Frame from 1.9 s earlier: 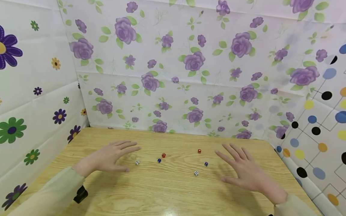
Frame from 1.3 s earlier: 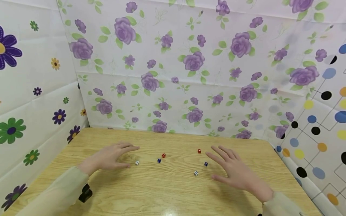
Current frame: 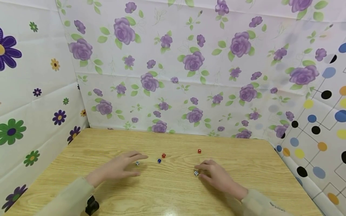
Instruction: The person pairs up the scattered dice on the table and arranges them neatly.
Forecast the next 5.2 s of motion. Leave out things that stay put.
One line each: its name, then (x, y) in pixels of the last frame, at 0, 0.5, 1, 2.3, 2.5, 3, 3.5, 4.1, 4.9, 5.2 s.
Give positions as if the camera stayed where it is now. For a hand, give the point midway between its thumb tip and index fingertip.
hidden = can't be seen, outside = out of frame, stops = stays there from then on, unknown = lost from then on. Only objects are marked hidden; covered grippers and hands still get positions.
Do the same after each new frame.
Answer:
white die: (196, 173) (197, 173) (197, 175) (190, 187) (189, 188) stops
left hand: (143, 163) (149, 167) (155, 169) (174, 180) (177, 183) (182, 186) (184, 187) stops
right hand: (194, 170) (194, 172) (194, 174) (187, 187) stops

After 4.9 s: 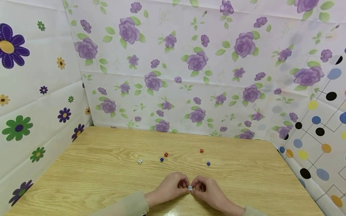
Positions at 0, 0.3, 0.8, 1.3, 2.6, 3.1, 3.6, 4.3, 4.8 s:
white die: (140, 161) (140, 161) (140, 161) (140, 161) (140, 161) (140, 162) (140, 161) (144, 165) (154, 172)
left hand: (187, 187) (187, 187) (187, 187) (187, 187) (144, 154) (139, 160) (140, 161) (144, 165) (153, 171)

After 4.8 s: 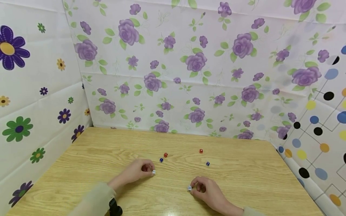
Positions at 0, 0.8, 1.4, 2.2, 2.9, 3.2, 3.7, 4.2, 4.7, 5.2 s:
white die: (154, 172) (172, 181) (179, 184) (183, 186) stops
left hand: (153, 171) (170, 180) (177, 183) (181, 184) stops

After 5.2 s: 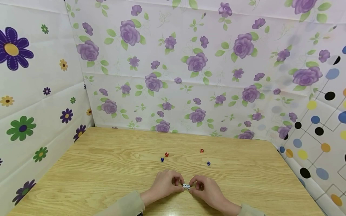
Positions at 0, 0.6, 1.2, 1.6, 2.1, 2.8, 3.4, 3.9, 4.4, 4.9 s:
blue die: (209, 164) (209, 164) (209, 164) (209, 164) (209, 163) (206, 165) (197, 169) (192, 172) (189, 173) (189, 173)
right hand: (187, 186) (187, 186) (198, 164) (204, 158) (206, 161) (204, 164) (195, 168) (190, 171) (188, 172) (187, 173)

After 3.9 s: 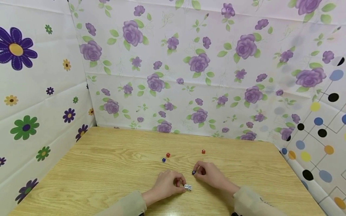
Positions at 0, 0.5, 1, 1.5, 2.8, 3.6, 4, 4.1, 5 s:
left hand: (184, 185) (184, 185) (184, 185) (184, 186) (184, 186) (169, 169) (165, 157) stops

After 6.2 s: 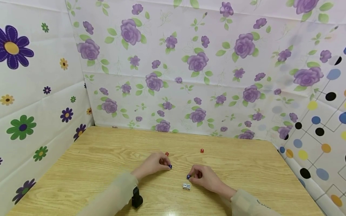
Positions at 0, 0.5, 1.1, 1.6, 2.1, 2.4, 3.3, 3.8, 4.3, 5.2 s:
blue die: (170, 167) (178, 173) (183, 175) stops
left hand: (169, 166) (177, 172) (181, 174) stops

